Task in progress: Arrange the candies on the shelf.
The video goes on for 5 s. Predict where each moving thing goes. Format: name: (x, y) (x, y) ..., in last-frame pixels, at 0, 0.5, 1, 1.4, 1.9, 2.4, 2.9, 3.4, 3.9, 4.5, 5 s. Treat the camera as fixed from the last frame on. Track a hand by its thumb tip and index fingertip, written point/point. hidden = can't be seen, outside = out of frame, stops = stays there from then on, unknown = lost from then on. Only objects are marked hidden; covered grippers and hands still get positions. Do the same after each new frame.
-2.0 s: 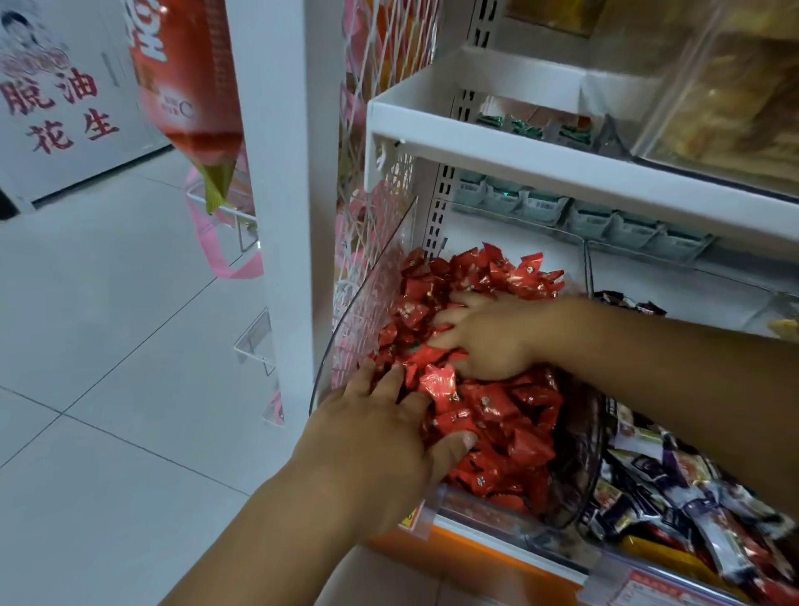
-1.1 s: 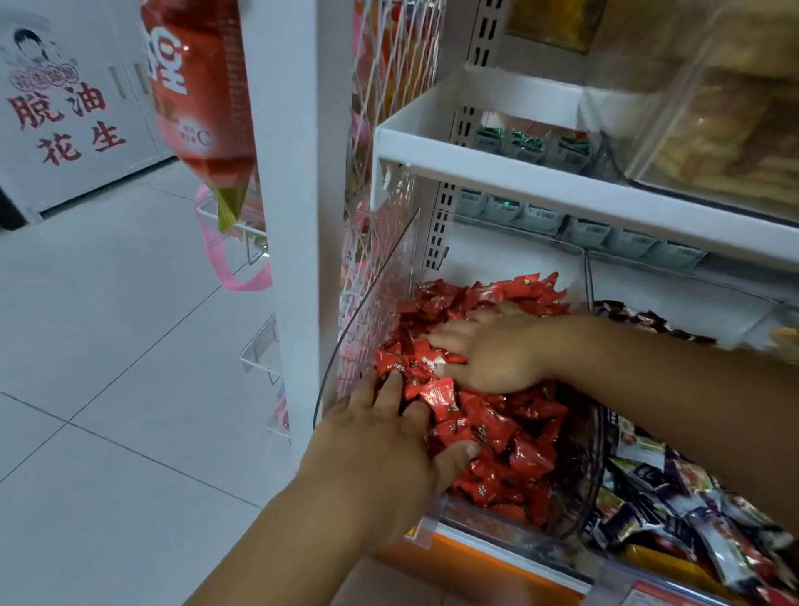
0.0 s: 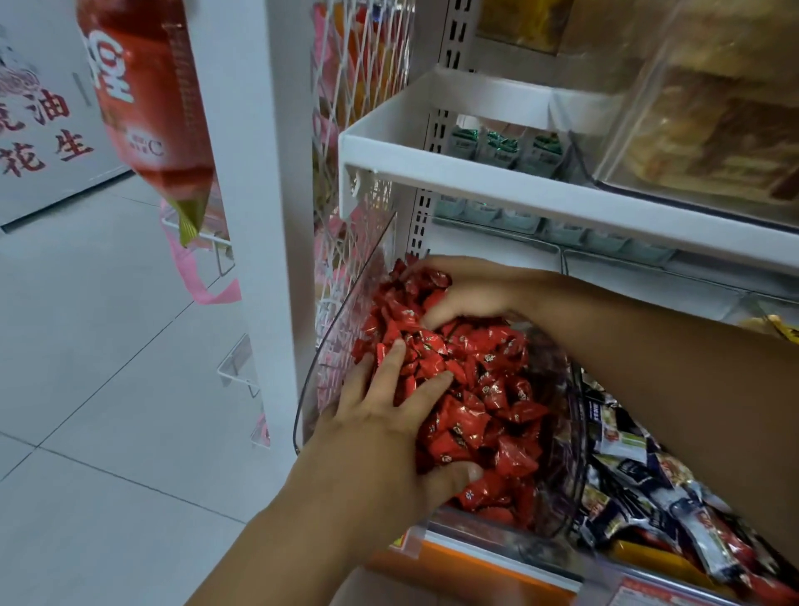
pile of red candies: (456, 387) (467, 377) (462, 380) (450, 387) (440, 383) (448, 381) (446, 379) (440, 378) (454, 390) (451, 381) (527, 413)
left hand: (483, 468)/(456, 353) (534, 426)/(484, 338) (496, 442)/(439, 348) (491, 441)/(434, 351) (506, 448)/(502, 384) (497, 453)/(476, 417) (499, 467)/(477, 423) (499, 477)/(475, 416) (452, 472)/(442, 381) (441, 441)/(434, 401) (705, 477)/(718, 433)
right hand: (417, 331)/(397, 274) (436, 318)/(416, 288) (463, 298)/(436, 305) (457, 371)/(448, 371) (498, 384)/(433, 337) (484, 341)/(432, 296) (473, 339)/(439, 310) (455, 394)/(435, 322) (469, 384)/(441, 338) (473, 449)/(449, 392) outside

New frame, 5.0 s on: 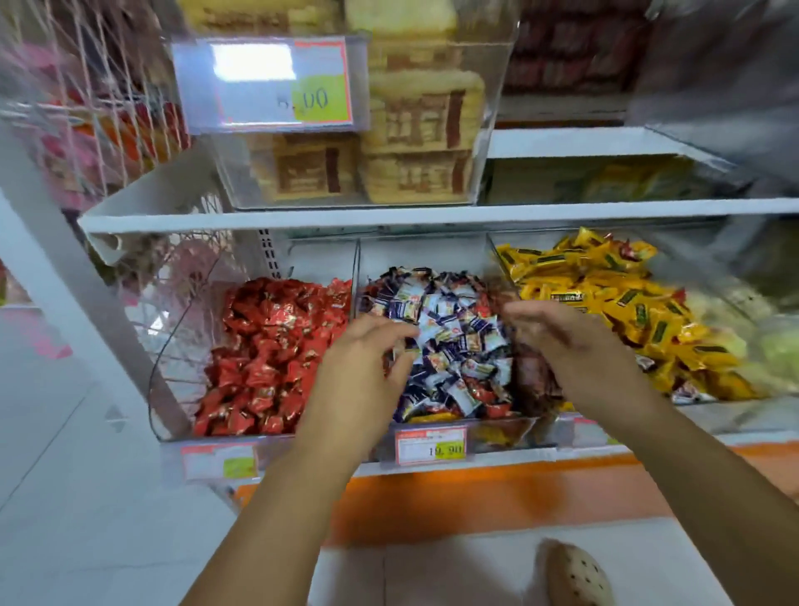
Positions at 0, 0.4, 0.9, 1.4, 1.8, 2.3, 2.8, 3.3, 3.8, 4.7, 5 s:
red wrapped candy: hidden hidden (475, 389) (469, 385) (469, 353) (427, 307) hidden hidden hidden hidden hidden
red wrapped candy: hidden hidden hidden (433, 411) (433, 411) (433, 411) (433, 411) (433, 411) (421, 394) (332, 327) (330, 321)
left hand: (411, 352)/(417, 325) (433, 381)/(442, 361) (433, 408)/(441, 399) (447, 412)/(443, 386) (432, 354)/(441, 361) (408, 335)/(408, 311) (280, 321)/(278, 285) (376, 362)/(384, 323) (388, 368)/(388, 331) (341, 327)/(339, 322) (338, 321)/(342, 319)
right hand: (526, 323)/(497, 311) (486, 393)/(468, 387) (484, 388)/(455, 386) (462, 399)/(445, 378) (460, 363)/(445, 340) (421, 313)/(411, 289) (361, 284)/(341, 280) (430, 409)/(411, 398) (414, 386)/(419, 393) (421, 366)/(416, 362) (364, 382)/(360, 374)

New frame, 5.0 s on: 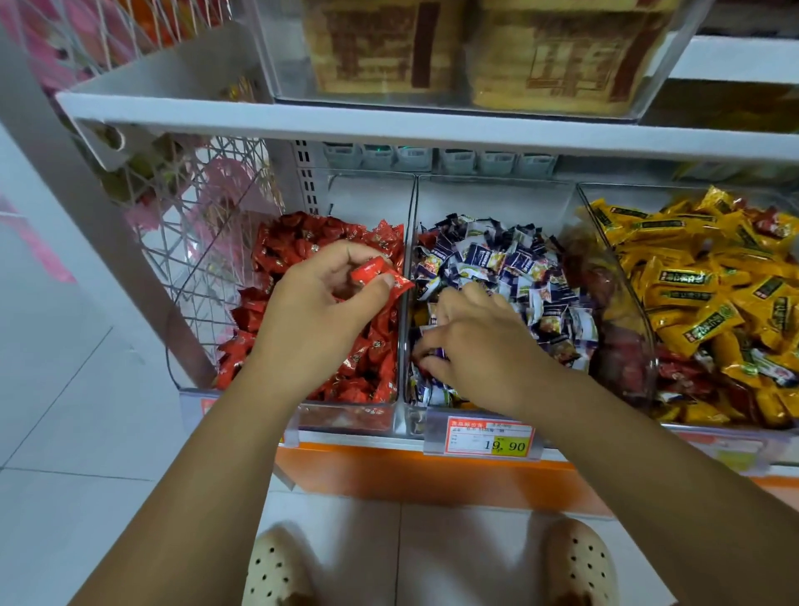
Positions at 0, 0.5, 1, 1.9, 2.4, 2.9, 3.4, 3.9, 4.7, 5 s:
red wrapped candy: (380, 275) (359, 277) (378, 297) hidden hidden hidden hidden hidden hidden hidden
red wrapped candy: hidden (420, 359) (415, 287) hidden hidden hidden hidden hidden hidden hidden
yellow wrapped candy: hidden hidden hidden (438, 304) (502, 272) (428, 244) (380, 257) (377, 264) (376, 267) (406, 266)
yellow wrapped candy: hidden hidden hidden hidden (446, 299) (446, 299) (446, 299) (455, 310) (470, 327) (459, 277)
left hand: (392, 276)/(397, 274) (373, 276)/(382, 284) (441, 316)/(434, 288) (413, 303)/(408, 255) (456, 299)/(447, 231) (438, 259)/(438, 242) (392, 271)/(388, 257) (388, 279)/(381, 270) (382, 278)/(392, 264) (433, 276)/(435, 262)
right hand: (411, 351)/(404, 340) (415, 357)/(414, 338) (418, 291)/(422, 310) (429, 307)/(418, 291) (518, 278)/(503, 254) (518, 267)/(505, 257) (426, 316)/(435, 285) (432, 330)/(420, 297) (474, 342)/(454, 302) (468, 287)/(460, 255)

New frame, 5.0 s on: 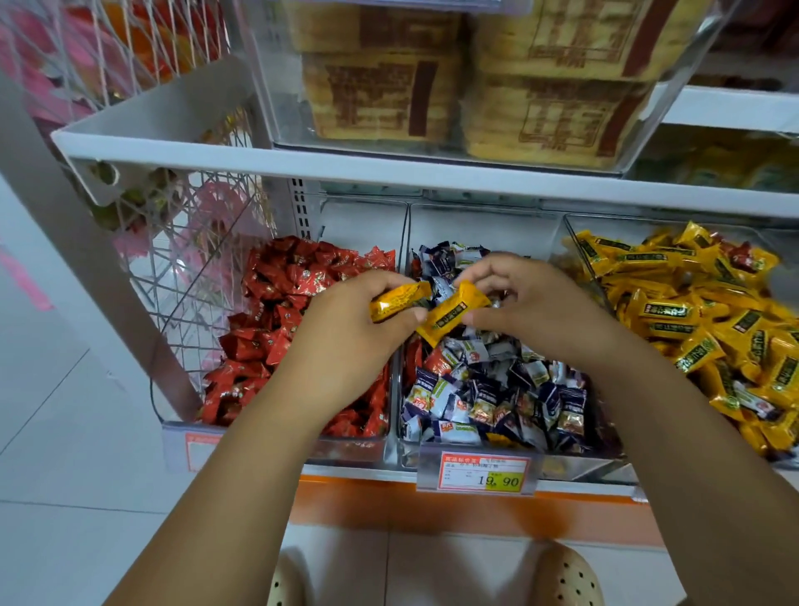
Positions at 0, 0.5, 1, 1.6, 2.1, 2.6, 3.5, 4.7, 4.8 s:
yellow wrapped candy: (399, 299) (418, 302) (419, 300) (467, 324) (436, 293) (443, 300) (666, 263) hidden hidden
yellow wrapped candy: (452, 312) (460, 307) (467, 310) (514, 347) (481, 316) (489, 324) (777, 271) hidden hidden
yellow wrapped candy: (482, 439) (482, 439) (463, 428) (495, 369) (474, 343) (479, 351) (721, 305) hidden hidden
yellow wrapped candy: hidden hidden hidden (565, 469) (565, 469) (561, 468) outside hidden hidden
left hand: (426, 309)/(428, 295) (455, 321)/(452, 300) (456, 320)/(457, 303) (503, 367)/(500, 328) (471, 331)/(468, 315) (478, 336)/(473, 316) (676, 275)/(697, 283) (418, 354)/(399, 284) (418, 356)/(398, 289)
right hand: (460, 318)/(452, 286) (501, 425)/(475, 426) (478, 419)/(528, 426) (511, 337)/(511, 359) (504, 432)/(545, 430) (522, 429)/(490, 424) (743, 277)/(784, 306) (531, 362)/(491, 335) (493, 360)/(456, 338)

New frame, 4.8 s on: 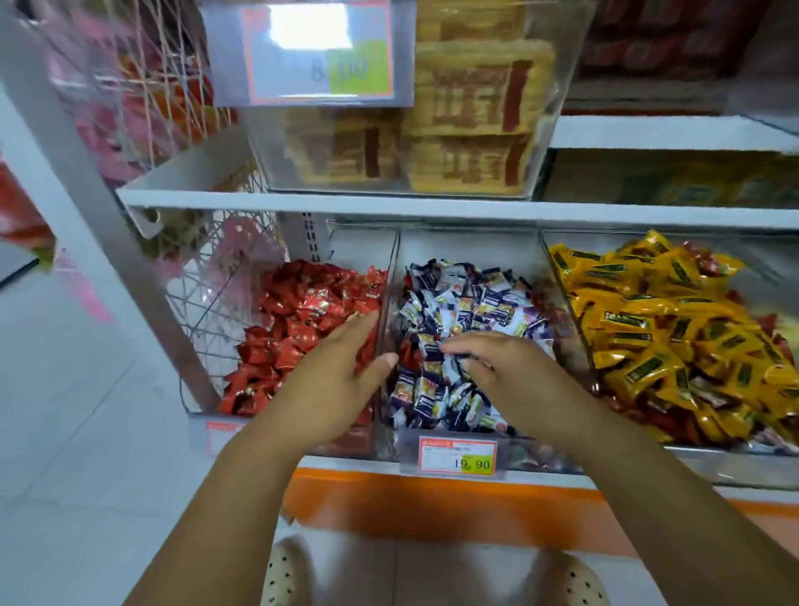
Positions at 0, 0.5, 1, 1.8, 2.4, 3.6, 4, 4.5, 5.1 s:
red wrapped candy: (408, 355) (413, 366) (401, 256) hidden hidden hidden hidden hidden hidden
red wrapped candy: hidden hidden (405, 361) (427, 297) hidden hidden hidden hidden hidden
red wrapped candy: hidden hidden hidden hidden (383, 281) (383, 281) (403, 289) (403, 272) hidden
left hand: (395, 353)/(380, 298) (398, 387)/(384, 294) (392, 391)/(384, 327) (391, 388)/(383, 319) (388, 381)/(382, 315) (390, 374)/(384, 314) (390, 376)/(384, 313) (391, 376)/(383, 317) (390, 375)/(381, 303)
right hand: (463, 357)/(433, 340) (410, 372)/(393, 348) (395, 273)/(402, 286) (422, 297)/(422, 296) (417, 356)/(415, 327) (429, 337)/(422, 348) (412, 297)/(414, 277) (423, 274)/(428, 272) (401, 347)/(408, 310)

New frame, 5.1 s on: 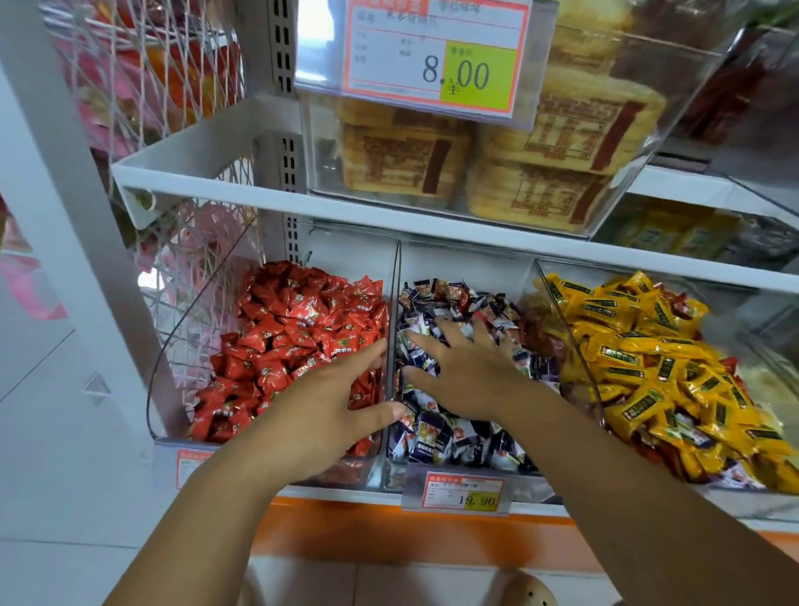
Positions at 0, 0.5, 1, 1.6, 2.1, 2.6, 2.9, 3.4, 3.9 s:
red wrapped candy: (463, 304) (473, 305) (472, 286) hidden hidden hidden hidden hidden hidden
red wrapped candy: hidden hidden hidden (472, 317) (422, 241) hidden hidden hidden hidden
red wrapped candy: hidden hidden hidden hidden hidden hidden (502, 319) (389, 275) hidden
right hand: (402, 367)/(406, 327) (475, 310)/(463, 298) (463, 289)/(465, 285) (472, 326)/(470, 326) (402, 267)/(397, 246) (519, 337)/(485, 319) (491, 332)/(476, 325) (395, 262)/(387, 261) (530, 327)/(506, 331)

